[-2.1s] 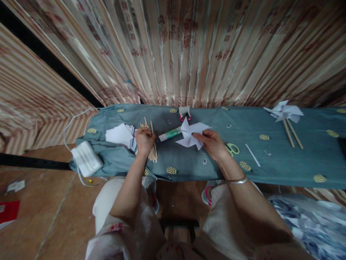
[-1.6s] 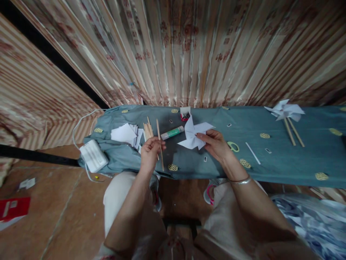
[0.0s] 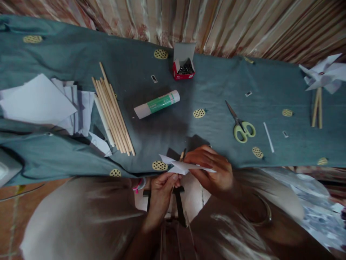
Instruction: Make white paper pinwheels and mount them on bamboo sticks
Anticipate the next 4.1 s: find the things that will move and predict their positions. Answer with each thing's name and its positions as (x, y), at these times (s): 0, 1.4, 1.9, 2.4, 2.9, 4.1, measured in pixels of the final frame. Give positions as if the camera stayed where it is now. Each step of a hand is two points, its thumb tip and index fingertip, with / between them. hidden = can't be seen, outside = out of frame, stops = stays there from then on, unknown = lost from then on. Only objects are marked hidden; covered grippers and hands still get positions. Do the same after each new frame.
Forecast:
white paper pinwheel: (184, 166) (183, 159) (181, 154) (179, 149) (179, 147) (178, 146)
bamboo stick: (178, 177) (177, 180) (176, 186) (178, 192) stops
left hand: (178, 174)/(180, 177) (179, 175)/(178, 181) (182, 176)/(180, 176) (186, 183)/(180, 171) (186, 179)/(180, 174) (188, 176)/(181, 175)
right hand: (188, 166)/(182, 166) (186, 160)/(182, 159) (182, 154)/(181, 156) (178, 151)/(183, 152) (179, 151)/(185, 149) (180, 152)/(182, 148)

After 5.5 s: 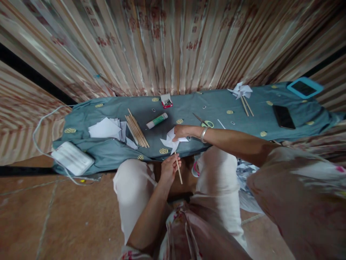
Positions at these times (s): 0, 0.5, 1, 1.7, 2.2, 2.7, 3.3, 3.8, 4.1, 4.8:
white paper pinwheel: (172, 140) (172, 141) (173, 140) (171, 123) (177, 108) (173, 107) (170, 107) (170, 106) (170, 106) (161, 101)
bamboo stick: (177, 162) (171, 163) (171, 162) (171, 147) (178, 130) (174, 129) (174, 127) (174, 127) (174, 127) (168, 123)
left hand: (180, 154)/(178, 155) (174, 155)/(173, 156) (175, 157)/(173, 157) (175, 142)/(173, 142) (182, 126)/(180, 126) (177, 125)/(175, 126) (177, 124)/(174, 125) (177, 124)/(173, 125) (177, 124)/(174, 125) (171, 119)/(167, 120)
right hand: (173, 143)/(175, 141) (170, 143)/(171, 140) (171, 143)/(176, 140) (180, 112)/(177, 120) (190, 100)/(186, 106) (183, 105)/(182, 111) (179, 109)/(179, 115) (177, 111)/(177, 116) (176, 112)/(176, 118) (169, 132)/(172, 134)

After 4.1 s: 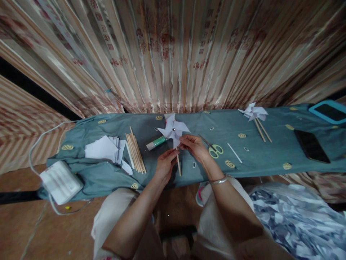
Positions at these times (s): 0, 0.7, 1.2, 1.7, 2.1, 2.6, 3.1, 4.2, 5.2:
white paper pinwheel: (174, 129) (164, 124) (168, 122) (176, 127) (186, 133) (185, 131) (181, 129) (179, 128) (185, 131)
bamboo stick: (177, 153) (170, 148) (171, 147) (176, 151) (182, 158) (181, 156) (180, 154) (178, 152) (180, 156)
left hand: (180, 151)/(177, 150) (173, 145)/(170, 144) (174, 147)/(172, 145) (180, 152)/(177, 150) (186, 158)/(183, 157) (185, 156)/(182, 155) (183, 154)/(180, 153) (182, 153)/(178, 151) (185, 156)/(181, 155)
right hand: (180, 139)/(179, 143) (170, 160)/(175, 161) (168, 164)/(173, 163) (194, 130)/(192, 134) (197, 127)/(196, 131) (193, 130)/(195, 134) (191, 132)/(192, 136) (189, 133)/(188, 140) (198, 126)/(198, 133)

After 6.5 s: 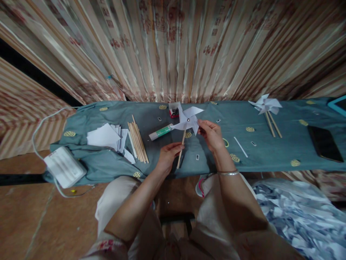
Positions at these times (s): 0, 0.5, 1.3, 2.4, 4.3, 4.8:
white paper pinwheel: (188, 120) (187, 119) (187, 117) (187, 116) (265, 103) (263, 102)
bamboo stick: (183, 144) (182, 144) (183, 143) (183, 142) (267, 125) (266, 122)
right hand: (196, 120)/(197, 126) (194, 122)/(196, 128) (191, 125)/(192, 131) (186, 128)/(187, 134) (259, 124)/(260, 126) unknown

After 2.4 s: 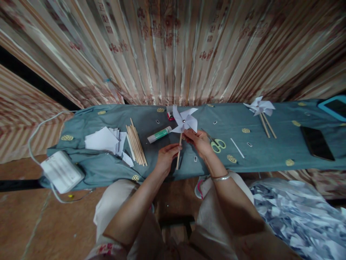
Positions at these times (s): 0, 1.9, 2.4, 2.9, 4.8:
white paper pinwheel: (183, 121) (257, 107) stops
bamboo stick: (180, 145) (260, 127) (260, 124) stops
right hand: (183, 131)/(185, 137) (254, 126)/(256, 127) unknown

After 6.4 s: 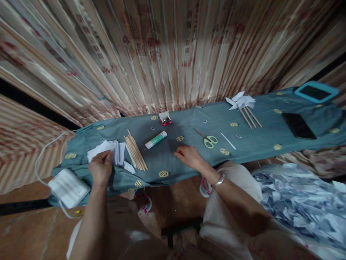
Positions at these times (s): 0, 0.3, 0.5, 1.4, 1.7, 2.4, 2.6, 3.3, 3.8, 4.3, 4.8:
white paper square: (102, 150) (102, 150) (102, 150) (102, 148) (139, 147) (166, 154) stops
left hand: (110, 153)/(111, 152) (109, 153)/(109, 154) (110, 153)/(109, 154) (106, 151)/(106, 151) (134, 150)/(136, 150) (177, 165)/(177, 165) (173, 162)/(175, 163) (171, 159)/(172, 162) (169, 157)/(170, 160) (170, 160)/(169, 162) (163, 161)/(163, 162)
right hand: (175, 153)/(177, 156) (175, 153)/(177, 156) (175, 153)/(177, 156) (175, 153)/(177, 156) (177, 152)/(178, 154) (182, 160)/(176, 160) (177, 163)/(174, 158) (172, 160)/(172, 162) (173, 158)/(172, 159) (171, 160)/(171, 162) (172, 159)/(172, 162)

